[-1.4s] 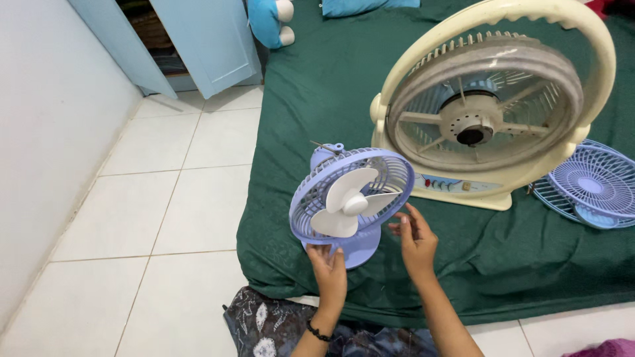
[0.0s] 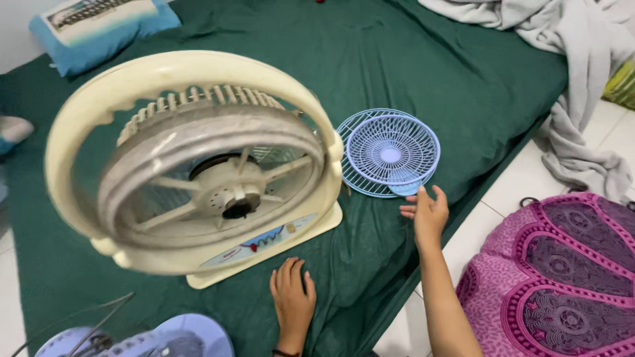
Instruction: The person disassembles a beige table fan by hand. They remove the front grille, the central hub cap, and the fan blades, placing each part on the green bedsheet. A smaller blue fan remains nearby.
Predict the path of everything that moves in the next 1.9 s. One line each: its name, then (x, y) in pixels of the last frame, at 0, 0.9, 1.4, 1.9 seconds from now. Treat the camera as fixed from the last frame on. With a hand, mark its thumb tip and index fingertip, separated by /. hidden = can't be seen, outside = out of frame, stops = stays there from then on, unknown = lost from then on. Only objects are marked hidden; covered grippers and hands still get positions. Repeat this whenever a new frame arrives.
lavender round fan grille: (391, 155) (396, 152) (388, 220) (326, 279)
left hand: (307, 275)/(300, 262) (307, 272)/(300, 260) (322, 316)/(300, 300) outside
right hand: (422, 189)/(432, 184) (411, 196)/(422, 188) (420, 294)/(431, 273) outside/(377, 331)

